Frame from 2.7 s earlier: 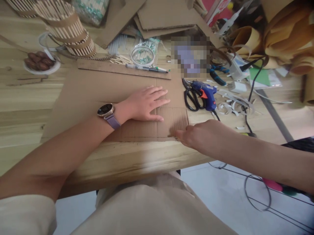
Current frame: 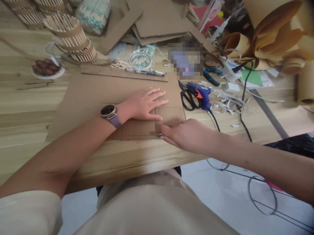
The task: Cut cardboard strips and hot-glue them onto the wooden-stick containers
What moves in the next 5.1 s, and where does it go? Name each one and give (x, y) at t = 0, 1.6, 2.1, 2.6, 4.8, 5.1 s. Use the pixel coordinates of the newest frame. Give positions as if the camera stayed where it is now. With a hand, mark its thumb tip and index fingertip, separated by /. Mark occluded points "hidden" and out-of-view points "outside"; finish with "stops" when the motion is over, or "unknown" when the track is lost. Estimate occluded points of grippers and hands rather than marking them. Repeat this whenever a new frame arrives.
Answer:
yellow and black utility knife: (160, 135) (191, 136) (195, 137) (197, 136) (169, 136) (177, 137)
right hand: (163, 135)/(166, 133) (208, 133)/(193, 134) (197, 137)/(199, 139) (198, 136)/(198, 136) (177, 135)/(173, 134) (191, 133)/(184, 134)

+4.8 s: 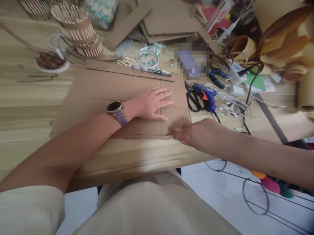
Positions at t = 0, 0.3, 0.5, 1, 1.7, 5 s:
yellow and black utility knife: (174, 136) (182, 137) (186, 138) (198, 139) (207, 139) (179, 128)
right hand: (183, 136)/(178, 135) (196, 135)/(188, 135) (203, 135)/(189, 133) (207, 138)/(201, 138) (185, 131)/(182, 116) (149, 134)/(150, 129)

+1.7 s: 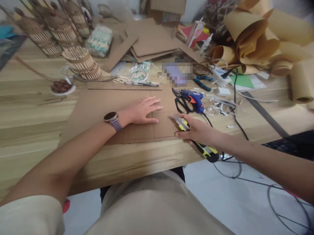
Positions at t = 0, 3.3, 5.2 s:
yellow and black utility knife: (196, 138) (163, 129) hidden
left hand: (158, 122)/(162, 107) (137, 114)/(137, 103) (139, 120)/(140, 110)
right hand: (175, 133)/(173, 119) (138, 137)/(141, 132) unknown

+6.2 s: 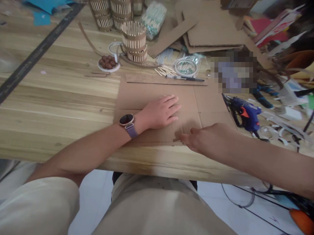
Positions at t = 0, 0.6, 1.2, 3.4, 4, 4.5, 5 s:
yellow and black utility knife: (178, 140) hidden hidden hidden (206, 140) (203, 140) (199, 140)
right hand: (199, 139)/(183, 139) (170, 140)/(168, 142) (177, 139)/(166, 143) unknown

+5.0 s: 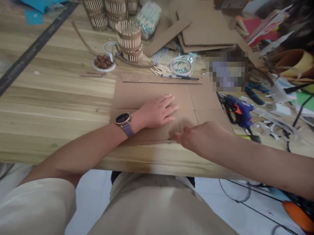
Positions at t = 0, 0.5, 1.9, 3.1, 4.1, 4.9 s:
yellow and black utility knife: (195, 137) (191, 138) hidden hidden (177, 134) hidden
left hand: (173, 118)/(176, 106) (175, 118)/(177, 106) (144, 131)/(149, 114) unknown

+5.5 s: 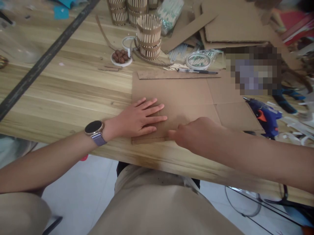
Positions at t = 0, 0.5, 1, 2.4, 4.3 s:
right hand: (191, 135)/(177, 137) (191, 133)/(189, 135) (158, 132)/(155, 136) (183, 135)/(170, 138) (176, 137)/(165, 139)

